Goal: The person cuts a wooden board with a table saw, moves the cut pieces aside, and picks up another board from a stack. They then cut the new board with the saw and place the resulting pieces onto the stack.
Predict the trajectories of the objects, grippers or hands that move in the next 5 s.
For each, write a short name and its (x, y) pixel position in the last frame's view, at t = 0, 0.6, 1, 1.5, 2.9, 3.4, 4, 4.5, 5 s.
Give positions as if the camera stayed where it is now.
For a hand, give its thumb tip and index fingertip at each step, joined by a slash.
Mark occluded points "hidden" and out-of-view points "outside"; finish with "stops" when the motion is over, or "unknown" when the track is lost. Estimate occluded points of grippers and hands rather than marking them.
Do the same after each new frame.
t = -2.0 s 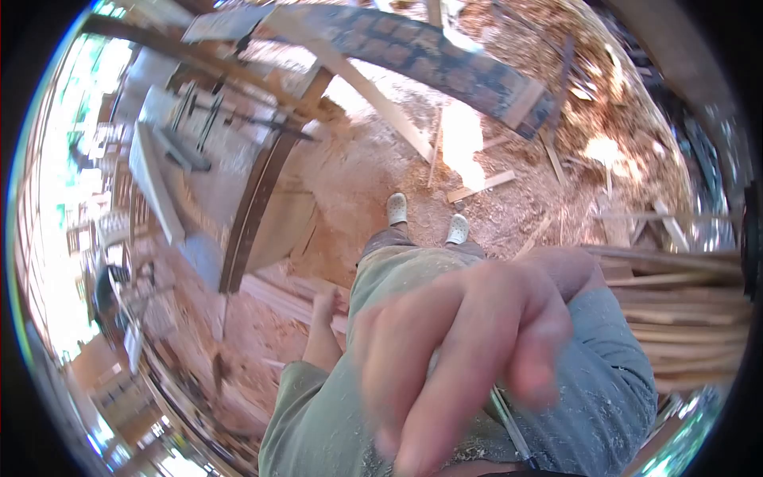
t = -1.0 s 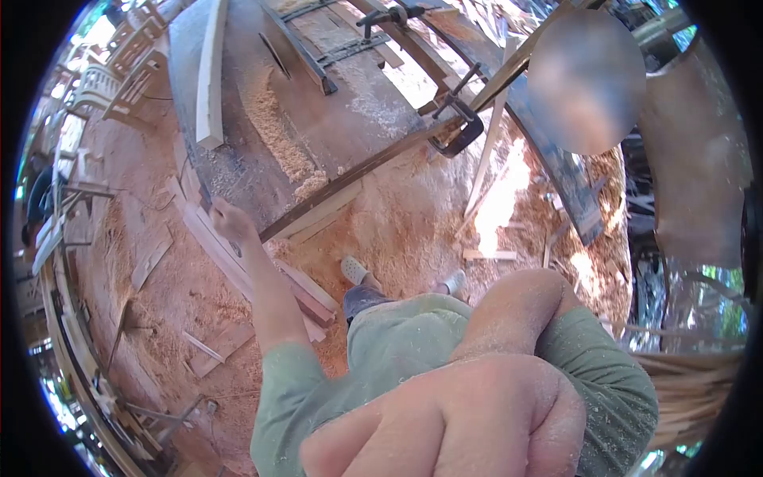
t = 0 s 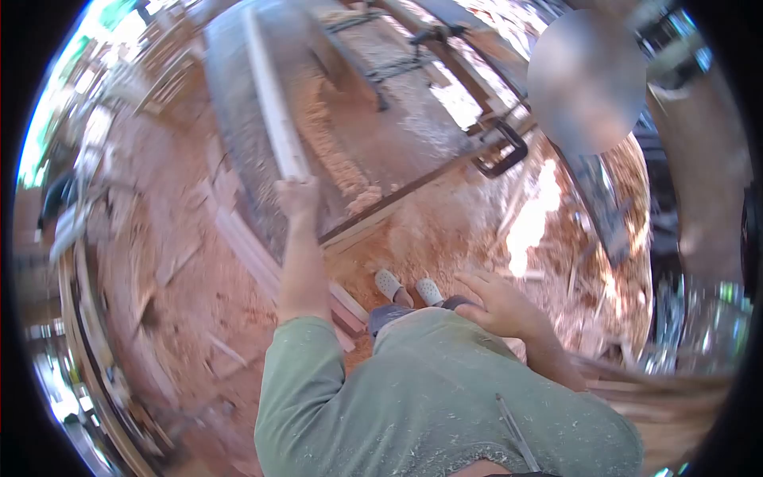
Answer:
pale wooden board: (272, 101) (348, 376) (403, 424) outside outside outside outside outside outside
left hand: (305, 178)/(289, 185) (402, 427)/(386, 427) outside outside outside outside outside outside outside
right hand: (463, 318)/(459, 282) (373, 255)/(366, 271) (349, 317)/(336, 324) (323, 417)/(328, 417) outside/(316, 475) (257, 376)/(263, 369) outside outside outside

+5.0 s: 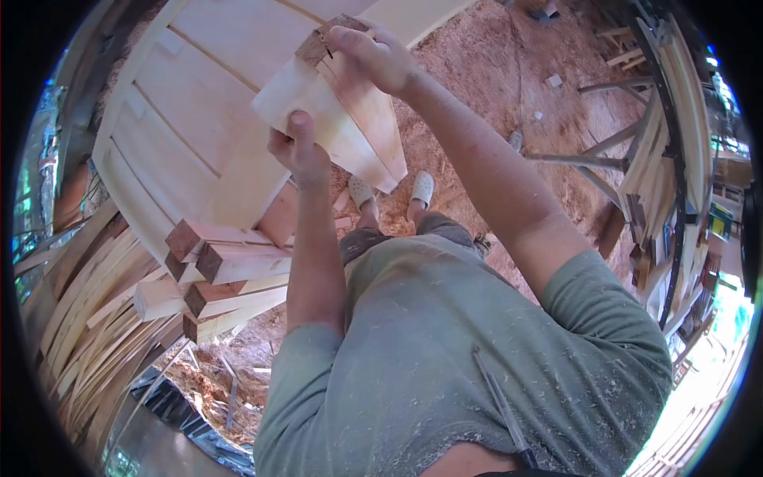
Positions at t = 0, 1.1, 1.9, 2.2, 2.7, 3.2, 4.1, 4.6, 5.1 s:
pale wooden board: (328, 131) (334, 123) (372, 115) stops
light pinkish wooden board: (370, 110) (361, 103) (392, 103) stops
left hand: (299, 113)/(294, 96) (316, 134)/(296, 132) (352, 318)/(352, 320) (331, 348)/(339, 344) (390, 371)/(396, 365) (414, 354)/(417, 344) (422, 362)/(421, 355) (395, 379)/(391, 372) (400, 351)/(400, 342)
right hand: (331, 38)/(323, 38) (367, 44)/(357, 39) (494, 174)/(491, 180) (494, 213)/(497, 210) (362, 244)/(365, 230) (327, 310)/(326, 300) (400, 453)/(400, 447) (438, 442)/(443, 445) (438, 444)/(440, 442)

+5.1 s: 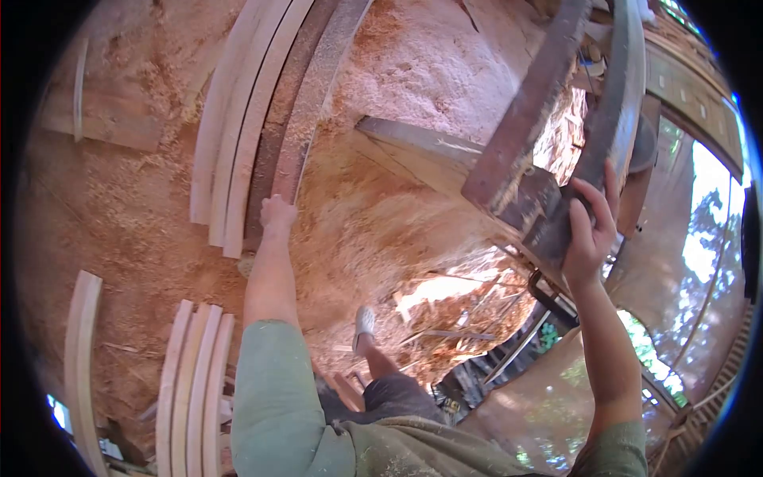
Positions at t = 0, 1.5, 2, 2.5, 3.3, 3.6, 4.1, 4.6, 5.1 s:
reddish wooden board: (310, 101) (378, 310) (423, 313) (437, 325) (464, 332) (486, 320) (493, 331) (525, 295) (523, 278)
left hand: (292, 205)/(279, 201) (408, 417)/(423, 397) (480, 382)/(460, 363) (325, 233)/(308, 234) (527, 388)/(538, 370) (550, 359)/(552, 350) (579, 300)/(576, 293) (594, 315)/(584, 303) (568, 329)/(559, 305)
right hand: (579, 203)/(576, 185) (428, 400)/(404, 393) (483, 390)/(475, 380) (513, 397)/(501, 378) (516, 385)/(502, 389) (500, 396)/(491, 399) (500, 418)/(494, 410) (450, 432)/(444, 428) (430, 428)/(425, 424)

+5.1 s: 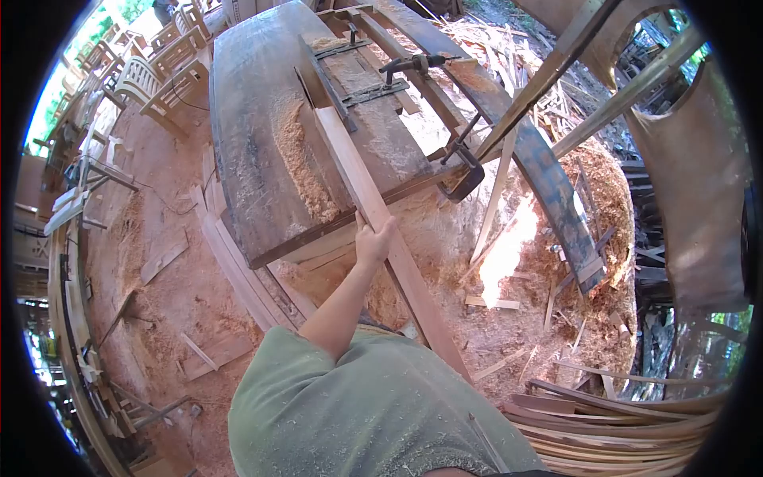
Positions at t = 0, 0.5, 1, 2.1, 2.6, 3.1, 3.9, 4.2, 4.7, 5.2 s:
reddish wooden board: (381, 227) (380, 225) (372, 209) (368, 178) (357, 162) (352, 153) (349, 148) (354, 153) (351, 149) (349, 144)
left hand: (391, 218)/(375, 216) (377, 205)/(359, 206) (369, 185)/(356, 191) (356, 161)/(347, 173) (351, 150)/(344, 164) (346, 141)/(341, 154) (342, 132)/(336, 147) (363, 168)/(353, 177) (361, 166)/(353, 177) (357, 160)/(352, 171)
right hand: (504, 396)/(488, 396) (498, 400)/(481, 402) (494, 388)/(477, 390) (488, 374)/(472, 373) unknown

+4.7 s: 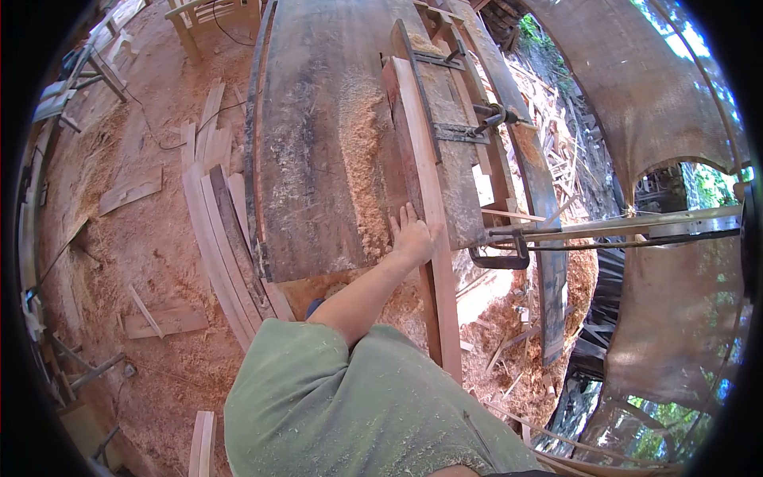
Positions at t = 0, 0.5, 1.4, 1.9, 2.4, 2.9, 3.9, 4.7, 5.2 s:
reddish wooden board: (430, 197) (430, 190) (428, 176) (428, 174) (429, 173) (432, 173) (426, 174) (421, 158) (419, 155)
left hand: (439, 225)/(417, 223) (438, 216)/(417, 216) (436, 200)/(418, 200) (435, 195)/(413, 196) (436, 199)/(416, 198) (441, 202)/(416, 197) (431, 185)/(410, 185) (427, 160)/(405, 159) (444, 255)/(419, 228)

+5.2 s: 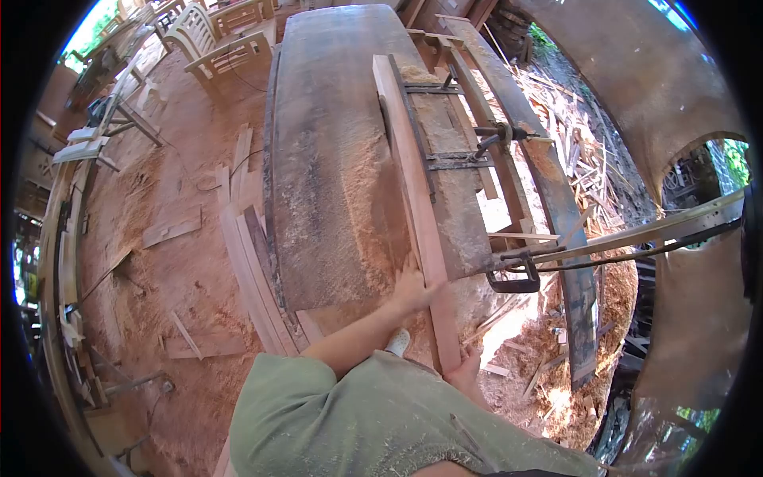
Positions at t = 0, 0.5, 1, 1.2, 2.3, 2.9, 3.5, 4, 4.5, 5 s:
reddish wooden board: (416, 188) (414, 188) (412, 170) (410, 160) (403, 167) (397, 148) (395, 138) (394, 133) (395, 129) (394, 122)
left hand: (443, 284)/(420, 259) (449, 279)/(427, 272) (444, 251)/(418, 244) (442, 235)/(414, 223) (427, 301)/(425, 282) (431, 278)/(422, 258) (426, 263)/(418, 245) (426, 246)/(416, 228) (425, 238)/(414, 219) (424, 223)/(412, 201)
right hand: (468, 346)/(453, 342) (460, 324)/(447, 317) (459, 296)/(446, 290) (459, 285)/(447, 280) (442, 299)/(443, 265) (440, 276)/(439, 242) (444, 254)/(436, 226) (439, 241)/(431, 212) (435, 231)/(427, 200) (431, 216)/(425, 186)

